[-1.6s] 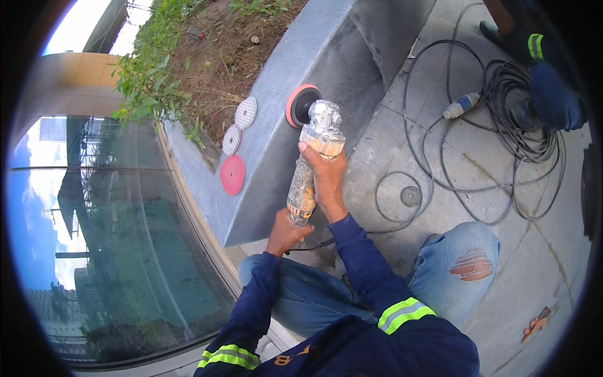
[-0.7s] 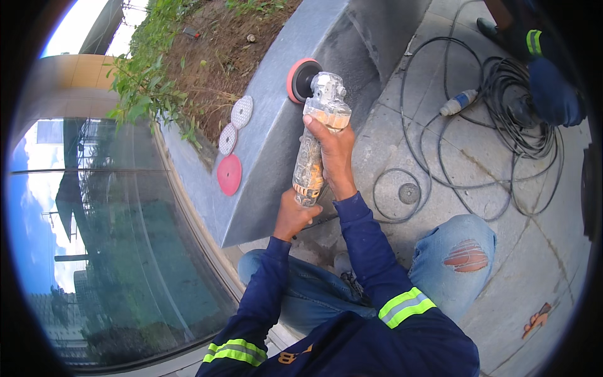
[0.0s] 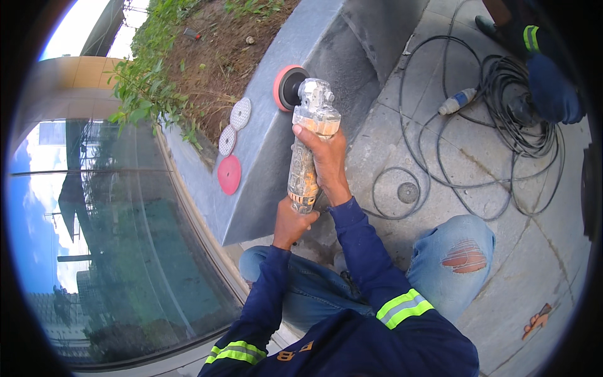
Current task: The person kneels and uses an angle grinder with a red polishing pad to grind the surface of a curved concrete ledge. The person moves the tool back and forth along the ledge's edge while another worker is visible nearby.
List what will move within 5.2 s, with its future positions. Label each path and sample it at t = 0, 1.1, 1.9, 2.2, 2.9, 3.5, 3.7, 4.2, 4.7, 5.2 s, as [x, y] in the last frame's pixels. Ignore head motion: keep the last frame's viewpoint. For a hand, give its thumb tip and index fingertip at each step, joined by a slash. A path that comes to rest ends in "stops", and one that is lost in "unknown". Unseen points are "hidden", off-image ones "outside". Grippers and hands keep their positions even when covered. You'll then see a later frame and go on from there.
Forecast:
angle grinder with red polishing pad: [309, 134] [309, 147] [314, 131] [311, 151] [317, 148] [307, 149] [303, 167] [298, 168] [299, 168] [325, 158]
left hand: [317, 213]/[312, 198] [324, 221]/[318, 209] [324, 208]/[319, 196] [325, 223]/[319, 211] [325, 221]/[320, 209] [320, 223]/[316, 210] [318, 233]/[313, 221] [316, 234]/[311, 223] [319, 229]/[314, 216] [326, 223]/[323, 209]
right hand: [296, 127]/[306, 117] [298, 140]/[307, 130] [301, 124]/[308, 115] [297, 143]/[307, 132] [304, 143]/[312, 133] [293, 148]/[303, 136] [287, 164]/[298, 150] [281, 169]/[294, 153] [282, 167]/[298, 148] [312, 150]/[319, 139]

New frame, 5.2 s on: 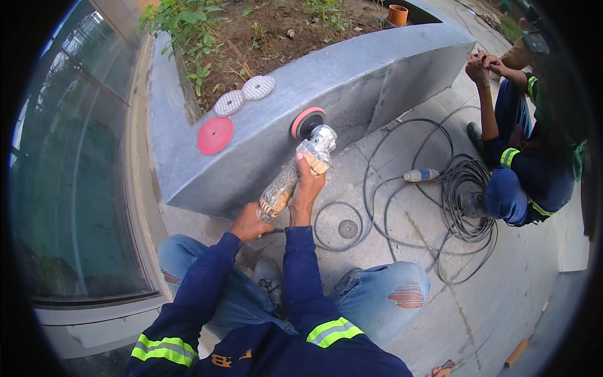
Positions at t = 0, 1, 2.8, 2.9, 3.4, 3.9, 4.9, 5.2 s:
angle grinder with red polishing pad: [301, 168] [320, 155] [316, 156] [315, 165] [307, 168] [296, 162] [297, 161] [307, 165]
left hand: [271, 227]/[271, 213] [290, 217]/[289, 205] [286, 220]/[285, 210] [286, 221]/[285, 212] [279, 224]/[277, 217] [271, 225]/[270, 215] [271, 223]/[270, 213] [279, 222]/[277, 215]
right hand: [300, 154]/[307, 149] [323, 142]/[325, 139] [313, 142]/[321, 137] [313, 149]/[320, 144] [304, 152]/[312, 147] [290, 151]/[300, 145] [294, 150]/[302, 146] [308, 150]/[314, 146]

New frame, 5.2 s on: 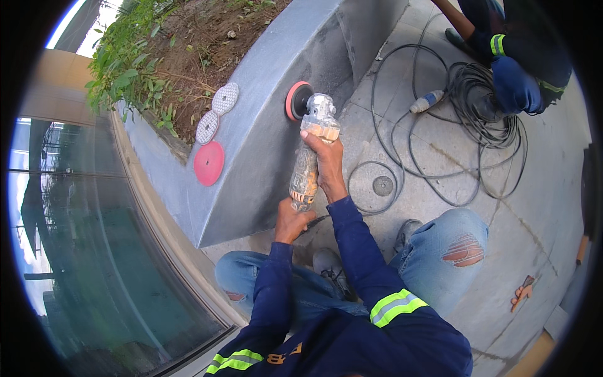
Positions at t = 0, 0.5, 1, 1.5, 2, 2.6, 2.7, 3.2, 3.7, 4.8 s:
angle grinder with red polishing pad: [312, 145] [323, 120] [318, 119] [320, 122] [322, 116] [315, 108] [323, 98] [302, 133] [313, 106] [318, 112]
left hand: [312, 211]/[308, 206] [321, 190]/[316, 183] [318, 189]/[312, 183] [319, 189]/[314, 182] [322, 185]/[317, 179] [319, 180]/[313, 172] [321, 173]/[315, 164] [306, 201]/[302, 194] [311, 182]/[307, 176] [317, 184]/[313, 176]
right hand: [304, 131]/[308, 124] [317, 104]/[318, 101] [310, 104]/[314, 101] [312, 105]/[317, 100] [316, 100]/[320, 97] [311, 94]/[316, 89] [317, 84]/[321, 81] [295, 122]/[303, 112] [303, 95]/[312, 88] [311, 96]/[318, 91]

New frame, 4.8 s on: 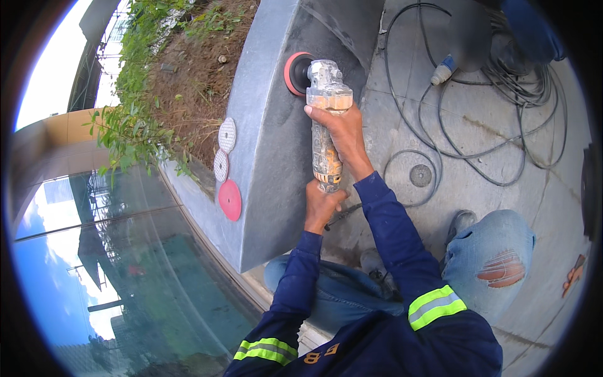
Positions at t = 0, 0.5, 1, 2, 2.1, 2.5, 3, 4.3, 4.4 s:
angle grinder with red polishing pad: [325, 118] [322, 113] [329, 126] [336, 135] [333, 141] [333, 139] [330, 129] [338, 103] [336, 112]
left hand: [345, 191]/[340, 183] [342, 190]/[337, 180] [346, 198]/[340, 189] [353, 206]/[349, 195] [352, 209]/[348, 198] [350, 209]/[345, 199] [347, 204]/[342, 196] [354, 181]/[349, 173] [356, 183]/[350, 175]
right hand: [308, 107]/[317, 96] [306, 105]/[315, 95] [312, 115]/[320, 105] [316, 146]/[332, 121] stops

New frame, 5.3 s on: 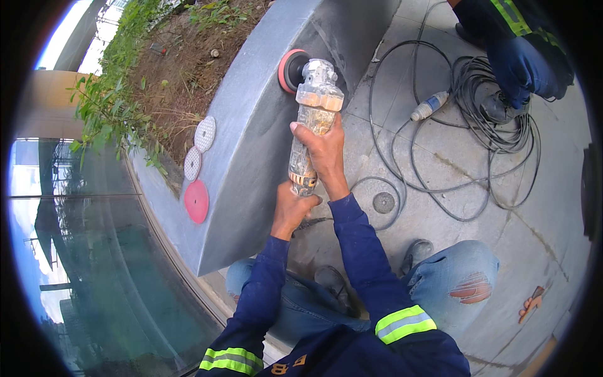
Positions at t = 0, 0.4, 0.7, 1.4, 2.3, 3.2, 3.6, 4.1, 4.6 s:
angle grinder with red polishing pad: [312, 120] [316, 113] [310, 119] [312, 118] [294, 155] [300, 146] [301, 160] [298, 171] [292, 178]
left hand: [320, 196]/[315, 188] [319, 194]/[314, 185] [320, 198]/[314, 189] [319, 197]/[313, 188] [302, 223]/[299, 213] [307, 216]/[302, 205] [306, 224]/[301, 215] [297, 233]/[294, 223] [295, 239]/[291, 230]
right hand: [296, 124]/[315, 106] [297, 119]/[316, 103] [297, 124]/[316, 107] [296, 124]/[314, 107] [279, 162]/[298, 140] [285, 152]/[301, 133] [285, 165]/[303, 146] [279, 178]/[297, 159] [273, 186]/[291, 165]

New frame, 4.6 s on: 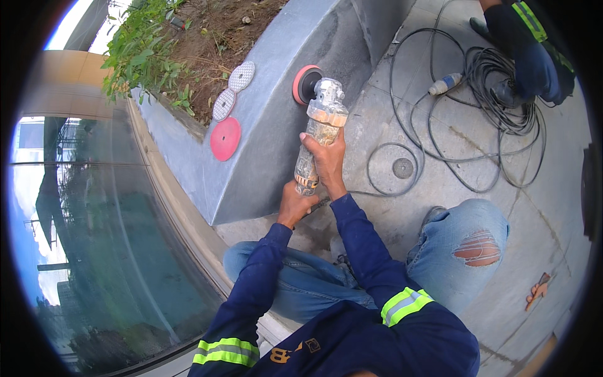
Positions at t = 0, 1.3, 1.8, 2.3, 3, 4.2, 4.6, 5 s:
angle grinder with red polishing pad: [319, 130] [311, 125] [316, 122] [318, 130] [349, 69] [345, 70] [349, 66] [356, 65]
left hand: [316, 195]/[313, 187] [313, 194]/[309, 184] [312, 193]/[308, 183] [313, 198]/[309, 188] [343, 140]/[337, 131] [344, 140]/[337, 131] [340, 134]/[335, 124] [351, 136]/[344, 129]
right hand: [303, 132]/[321, 116] [295, 132]/[314, 114] [298, 130]/[317, 114] [299, 133]/[317, 116] [340, 66]/[348, 63] [333, 67]/[347, 60] [334, 63]/[348, 57] [343, 64]/[354, 57]

